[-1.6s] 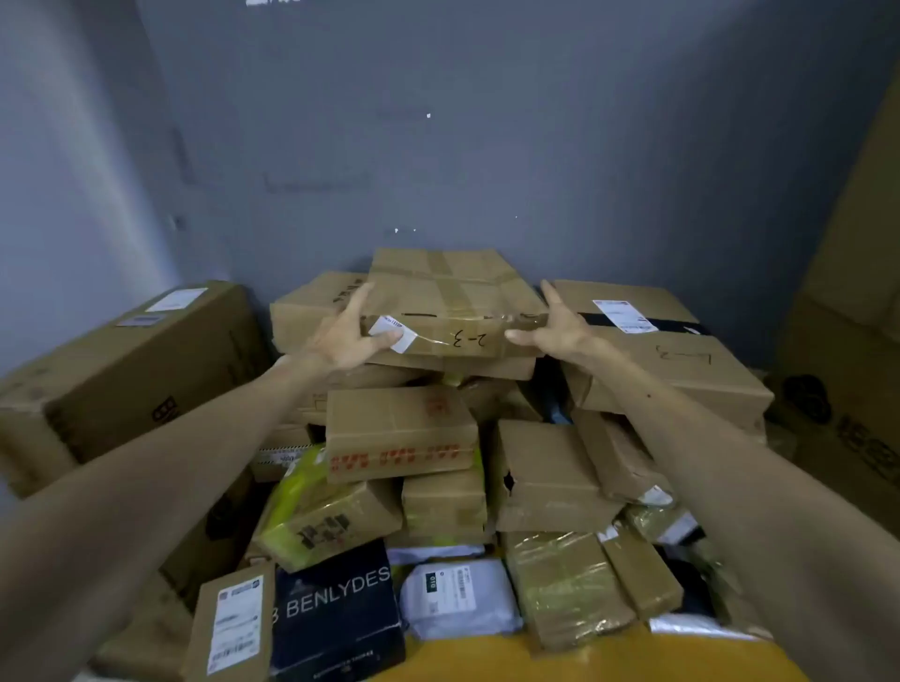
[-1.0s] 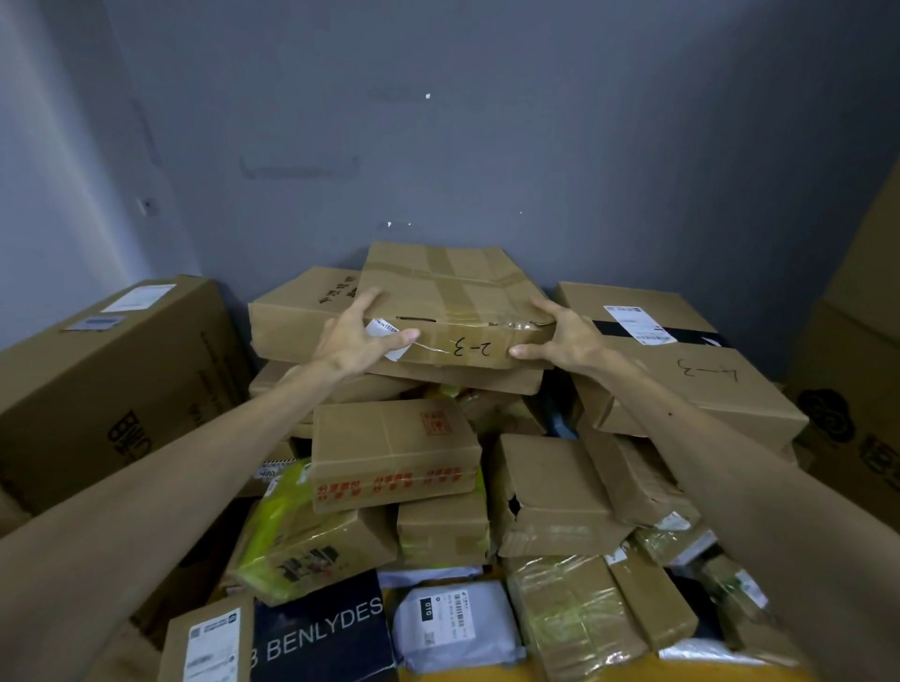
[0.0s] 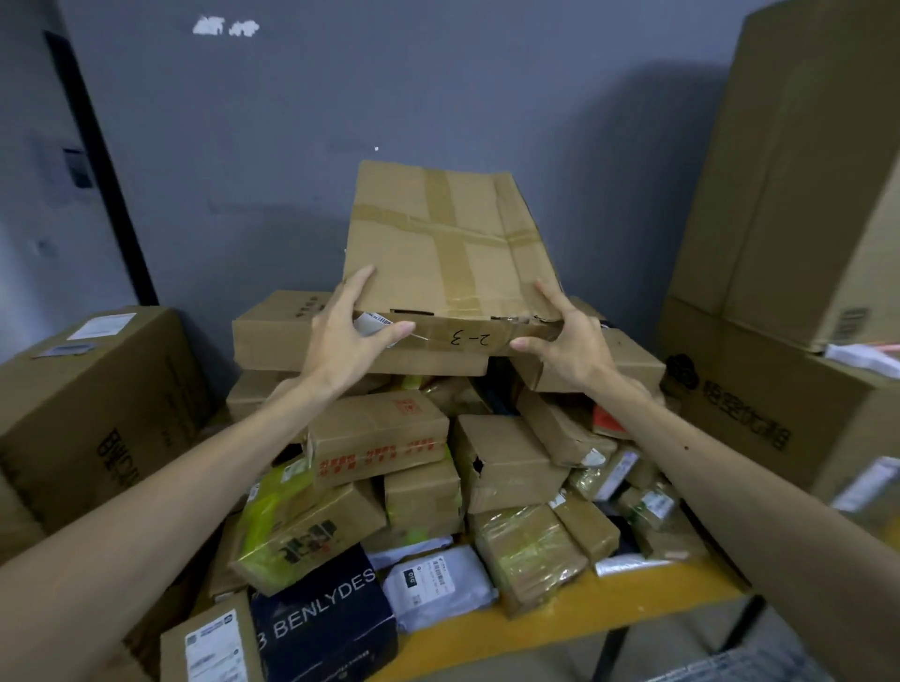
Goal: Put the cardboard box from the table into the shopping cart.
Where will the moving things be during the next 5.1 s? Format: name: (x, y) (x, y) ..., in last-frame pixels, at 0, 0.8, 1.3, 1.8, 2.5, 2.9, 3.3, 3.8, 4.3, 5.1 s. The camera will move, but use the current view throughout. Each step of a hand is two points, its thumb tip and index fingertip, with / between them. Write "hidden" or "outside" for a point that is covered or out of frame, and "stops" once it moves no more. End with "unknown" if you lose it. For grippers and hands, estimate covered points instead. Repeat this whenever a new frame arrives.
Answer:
flat brown-taped box marked 2-3: (446, 257) (826, 450) outside outside outside outside outside outside outside outside
left hand: (411, 319)/(369, 263) (767, 566)/(713, 452) outside outside outside outside unknown
right hand: (509, 345)/(539, 279) outside outside outside outside outside outside outside outside outside

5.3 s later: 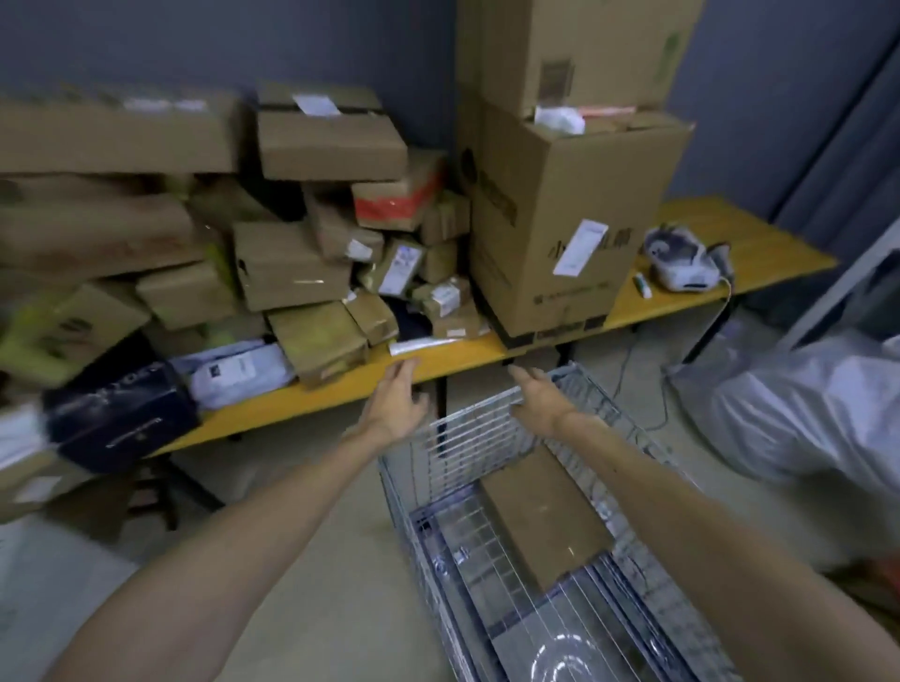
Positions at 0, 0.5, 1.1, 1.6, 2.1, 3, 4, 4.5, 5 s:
black-taped box marked 4-3: (328, 134) (328, 134) (328, 134) (331, 132) (332, 135) (331, 102) (335, 69) (478, 140) (599, 354)
left hand: (425, 392)/(417, 354) (240, 221)/(217, 175) (261, 129)/(231, 83) (298, 154)/(262, 112) (310, 162)/(278, 123) (301, 135)/(269, 93) (235, 157)/(204, 67) (362, 258)/(340, 151) (529, 493)/(499, 379)
right hand: (513, 404)/(512, 363) (352, 247)/(360, 196) (369, 151)/(381, 106) (365, 151)/(384, 112) (367, 175)/(383, 129) (370, 141)/(390, 93) (357, 182)/(421, 87) (505, 296)/(604, 191) (660, 538)/(756, 436)

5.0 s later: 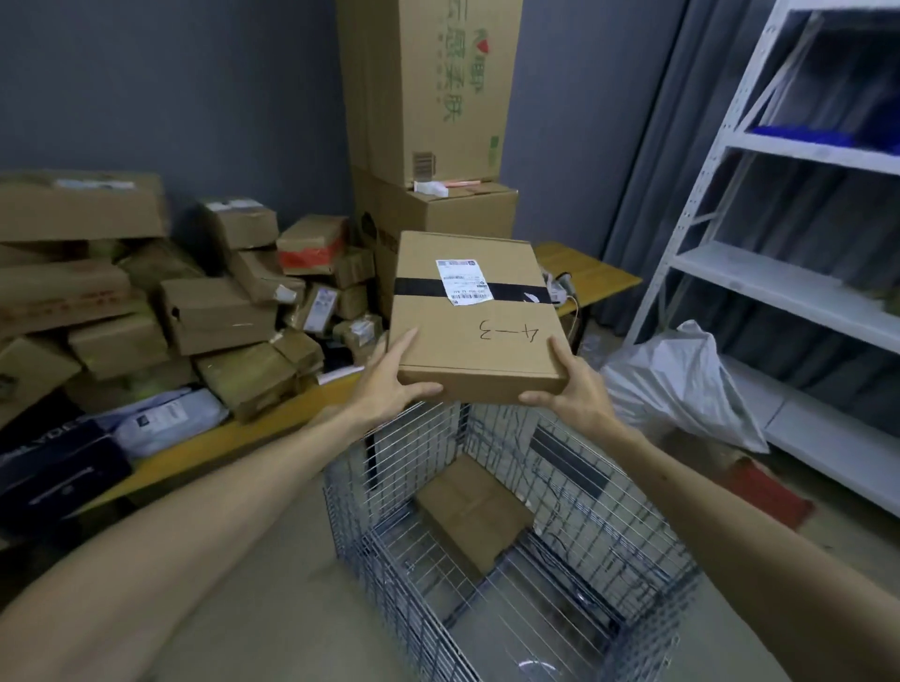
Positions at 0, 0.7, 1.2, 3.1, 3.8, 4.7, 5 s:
black-taped box marked 4-3: (472, 314) (460, 386) (446, 437) (414, 534) (410, 553) (413, 534) (413, 534)
left hand: (441, 384)/(413, 327) (438, 446)/(416, 403) (439, 493)/(411, 458) (424, 578)/(394, 570) (426, 621)/(405, 600) (409, 477)/(404, 465) (406, 440)/(396, 420)
right hand: (517, 397)/(556, 336) (497, 453)/(525, 402) (491, 487)/(499, 439) (462, 552)/(451, 521) (459, 570)/(455, 555) (482, 490)/(467, 459) (461, 467)/(457, 431)

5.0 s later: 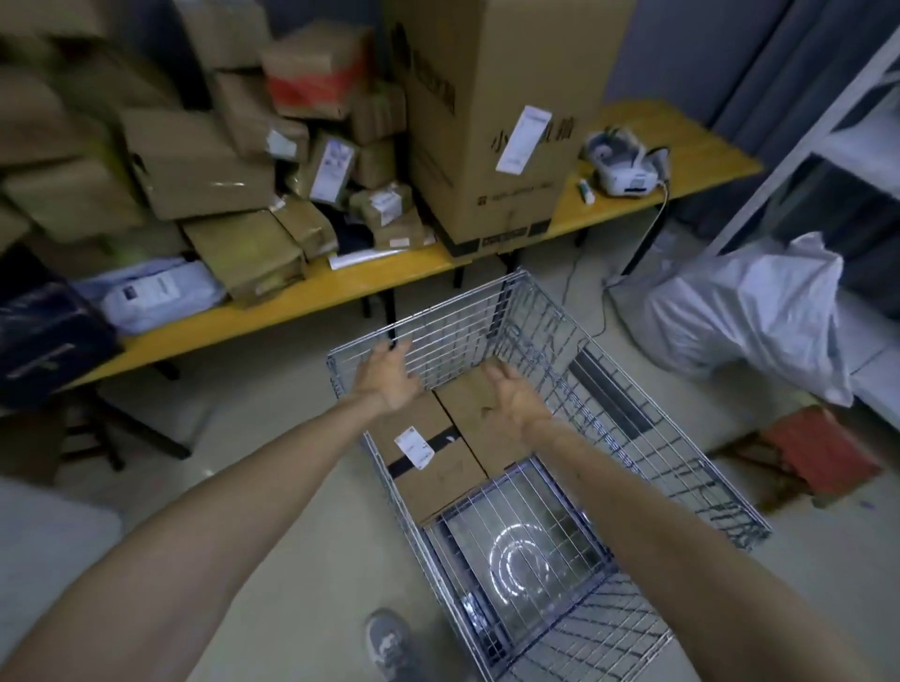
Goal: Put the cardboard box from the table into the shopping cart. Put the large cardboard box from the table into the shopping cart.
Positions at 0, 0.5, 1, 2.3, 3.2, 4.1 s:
left hand: (417, 371)/(409, 342) (316, 318)/(300, 262) outside outside outside outside
right hand: (484, 411)/(485, 365) (444, 350)/(451, 275) (194, 170)/(198, 65) outside outside outside

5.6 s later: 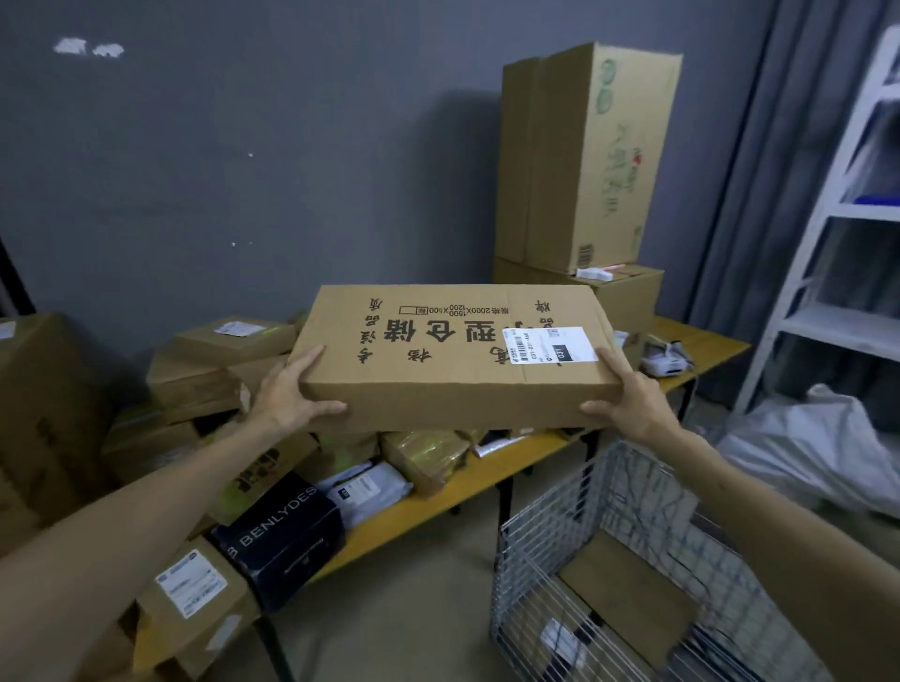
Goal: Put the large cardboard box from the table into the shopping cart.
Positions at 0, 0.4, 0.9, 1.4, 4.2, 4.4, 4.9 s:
long box with black Chinese print: (457, 352) (760, 465) outside outside outside stops
left hand: (348, 407)/(320, 347) (564, 497)/(525, 421) (721, 532)/(677, 457) (741, 507)/(696, 450) unknown
right hand: (584, 406)/(603, 347) (891, 549)/outside outside outside (765, 669)/(769, 669) unknown

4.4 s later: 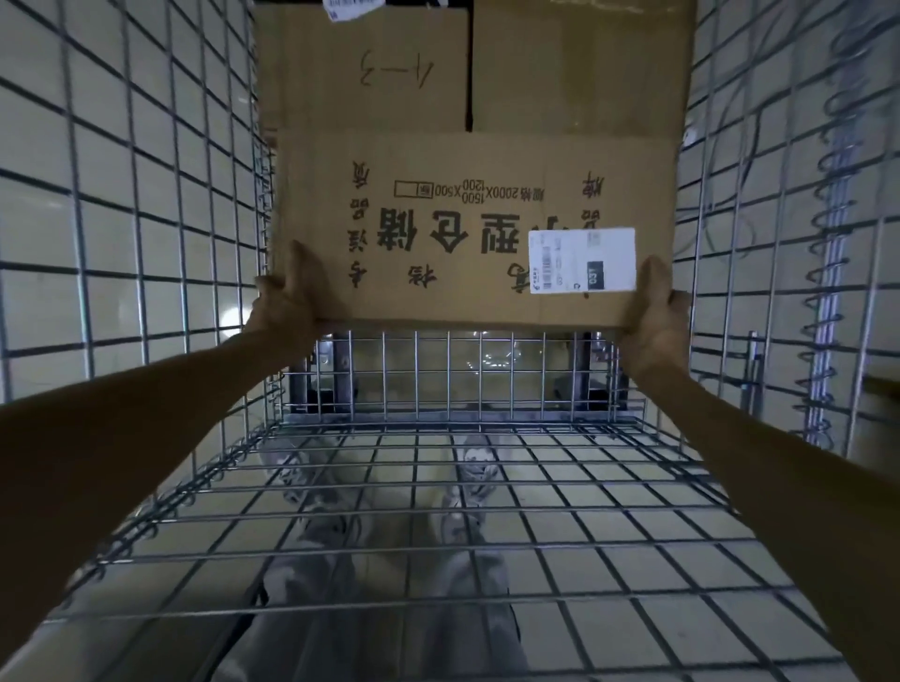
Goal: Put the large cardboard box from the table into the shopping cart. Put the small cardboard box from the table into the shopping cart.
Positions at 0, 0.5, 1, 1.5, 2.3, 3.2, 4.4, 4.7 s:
long box with black Chinese print: (468, 236) (471, 232) (351, 136) (351, 136) (351, 136) hidden hidden hidden

